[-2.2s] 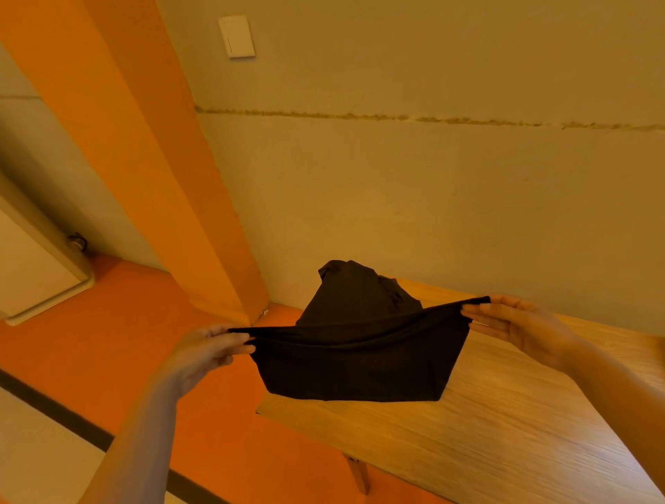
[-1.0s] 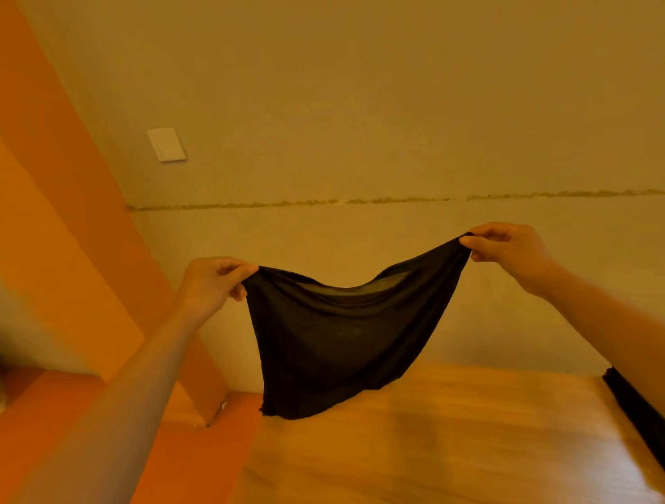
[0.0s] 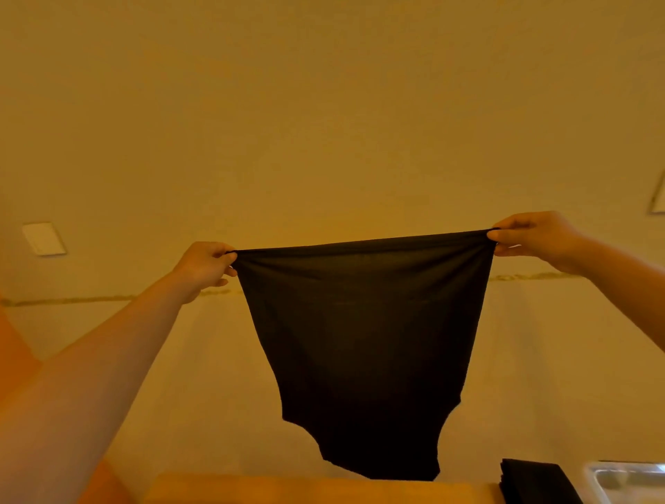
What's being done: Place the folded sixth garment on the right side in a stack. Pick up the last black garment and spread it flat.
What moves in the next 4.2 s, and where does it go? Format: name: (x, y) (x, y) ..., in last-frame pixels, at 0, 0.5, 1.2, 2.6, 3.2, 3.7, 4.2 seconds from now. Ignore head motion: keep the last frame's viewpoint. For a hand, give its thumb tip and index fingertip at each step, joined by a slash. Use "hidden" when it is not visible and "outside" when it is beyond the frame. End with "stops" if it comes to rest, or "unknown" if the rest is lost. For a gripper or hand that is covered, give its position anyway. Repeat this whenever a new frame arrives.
black sleeveless shirt: (369, 348) (381, 361) outside outside outside outside outside
left hand: (232, 254)/(239, 258) (236, 286)/(243, 279) outside outside (280, 500)/(263, 469) outside outside
right hand: (492, 236)/(489, 237) (525, 269)/(521, 268) outside outside outside/(455, 477) outside outside

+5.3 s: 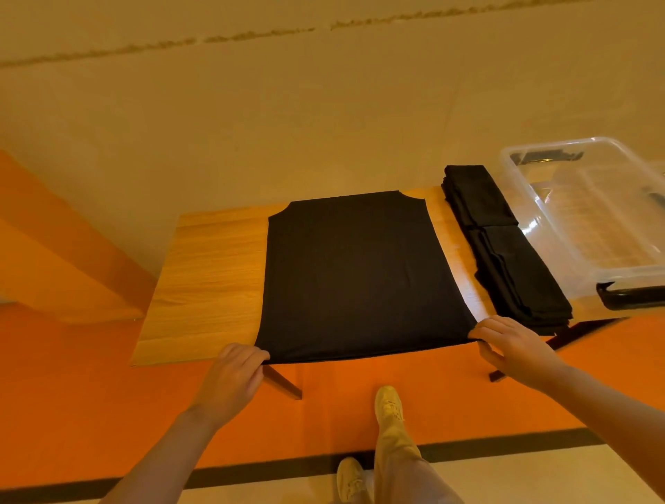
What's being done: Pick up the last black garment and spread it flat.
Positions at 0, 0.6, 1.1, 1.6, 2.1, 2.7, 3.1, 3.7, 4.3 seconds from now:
black sleeveless shirt: (359, 281) (349, 288) (350, 240) (350, 234) (351, 233) (349, 250) (354, 286) (358, 288) (360, 275)
left hand: (261, 379)/(271, 361) (249, 370)/(257, 366) (247, 232)/(247, 231) (270, 194)/(269, 198) (324, 212)/(319, 204) (293, 269)/(277, 255) (298, 318)/(279, 305) (318, 239)/(307, 223) (316, 223)/(302, 213)
right hand: (482, 354)/(469, 338) (480, 354)/(470, 347) (453, 214)/(450, 215) (415, 173)/(414, 176) (375, 210)/(372, 199) (406, 255)/(407, 238) (419, 295)/(419, 277) (374, 231)/(377, 215) (379, 219)/(382, 206)

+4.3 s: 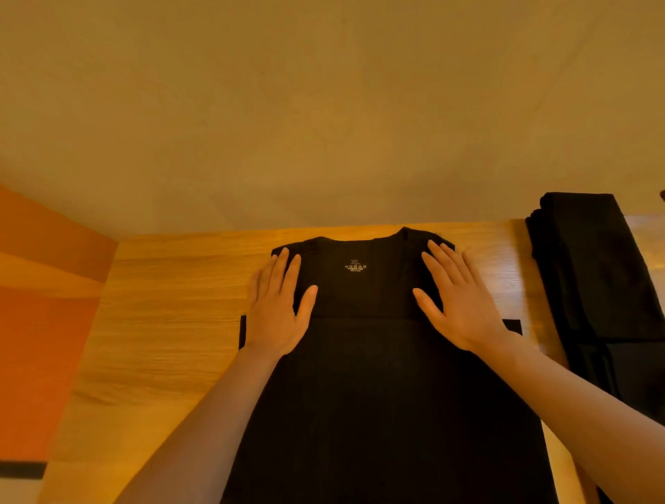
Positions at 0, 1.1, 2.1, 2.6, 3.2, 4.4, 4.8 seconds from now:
black sleeveless shirt: (376, 387) (379, 395) (379, 331) (382, 329) (368, 333) (360, 397) (362, 428)
left hand: (313, 285)/(295, 254) (243, 326)/(245, 320) (314, 275)/(304, 251) (310, 256)/(291, 227) (332, 322)/(318, 287) outside/(243, 453) outside
right hand: (417, 287)/(424, 252) (522, 339)/(515, 333) (440, 276)/(441, 244) (450, 249)/(461, 218) (428, 321)/(436, 282) outside/(504, 461) outside

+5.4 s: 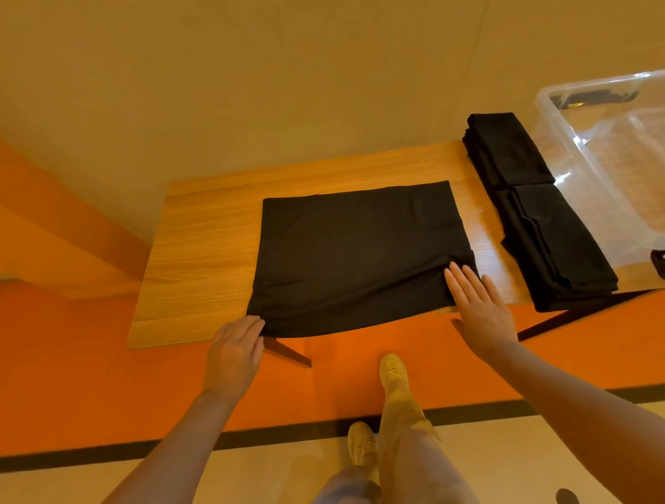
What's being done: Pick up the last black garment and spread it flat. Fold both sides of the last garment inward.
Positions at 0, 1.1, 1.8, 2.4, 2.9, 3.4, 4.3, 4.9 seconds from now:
black sleeveless shirt: (362, 260) (367, 268) (373, 226) (370, 204) (374, 168) (373, 173) (376, 194) (385, 157)
left hand: (259, 344)/(260, 323) (251, 342)/(256, 331) (252, 211)/(251, 209) (261, 178)/(258, 183) (378, 177)/(378, 171) (378, 192)/(374, 182) (373, 176)/(362, 178) (353, 118)/(352, 123)
right hand: (457, 327)/(451, 273) (503, 326)/(494, 307) (487, 187)/(483, 186) (460, 152)/(461, 155) (391, 178)/(384, 175) (385, 185)/(378, 176) (386, 194)/(383, 186) (418, 160)/(415, 149)

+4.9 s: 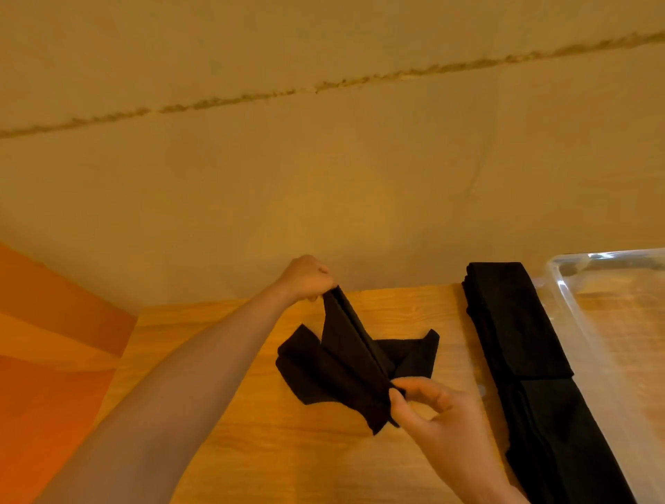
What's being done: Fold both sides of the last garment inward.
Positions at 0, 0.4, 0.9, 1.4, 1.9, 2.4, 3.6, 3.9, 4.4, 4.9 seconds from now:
black sleeveless shirt: (355, 362) (331, 277) (279, 274) (262, 286) (274, 287) (272, 262) (317, 409) (310, 407) stops
left hand: (329, 285)/(328, 292) (256, 205)/(274, 219) (181, 190)/(192, 197) (163, 220)/(168, 228) (198, 215)/(200, 212) (204, 270)/(201, 259) (314, 472)/(302, 428) (304, 428)/(297, 394) (298, 348)/(282, 318) (300, 376)/(300, 343)
right hand: (388, 396)/(384, 387) (409, 262)/(399, 255) (376, 189)/(367, 180) (347, 204)/(334, 201) (357, 165)/(347, 170) (364, 250)/(349, 236) (341, 460)/(355, 414) (334, 422)/(346, 382) (322, 338)/(340, 308) (324, 378)/(329, 345)

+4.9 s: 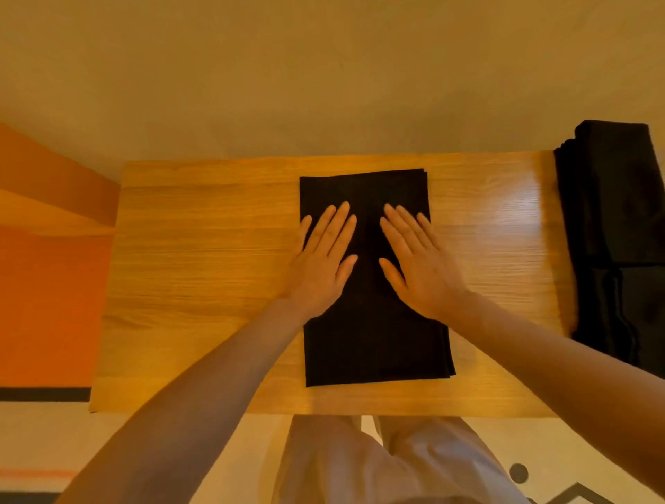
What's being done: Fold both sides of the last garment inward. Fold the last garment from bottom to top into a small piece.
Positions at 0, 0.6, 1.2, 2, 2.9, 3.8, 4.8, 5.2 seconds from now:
black sleeveless shirt: (370, 279) (371, 293) (374, 319) (380, 294) (377, 289) (378, 291) (381, 310) (386, 316)
left hand: (353, 253)/(350, 215) (346, 406)/(343, 360) (327, 412)/(334, 393) (321, 297)/(318, 302) (334, 338)/(318, 298) (329, 226)/(328, 215) (313, 342)/(322, 338) (348, 310)/(347, 285)
right hand: (383, 256)/(386, 218) (413, 394)/(408, 348) (434, 418)/(418, 394) (442, 302)/(442, 307) (425, 335)/(433, 294) (412, 226)/(422, 218) (443, 341)/(435, 330) (424, 319)/(416, 294)

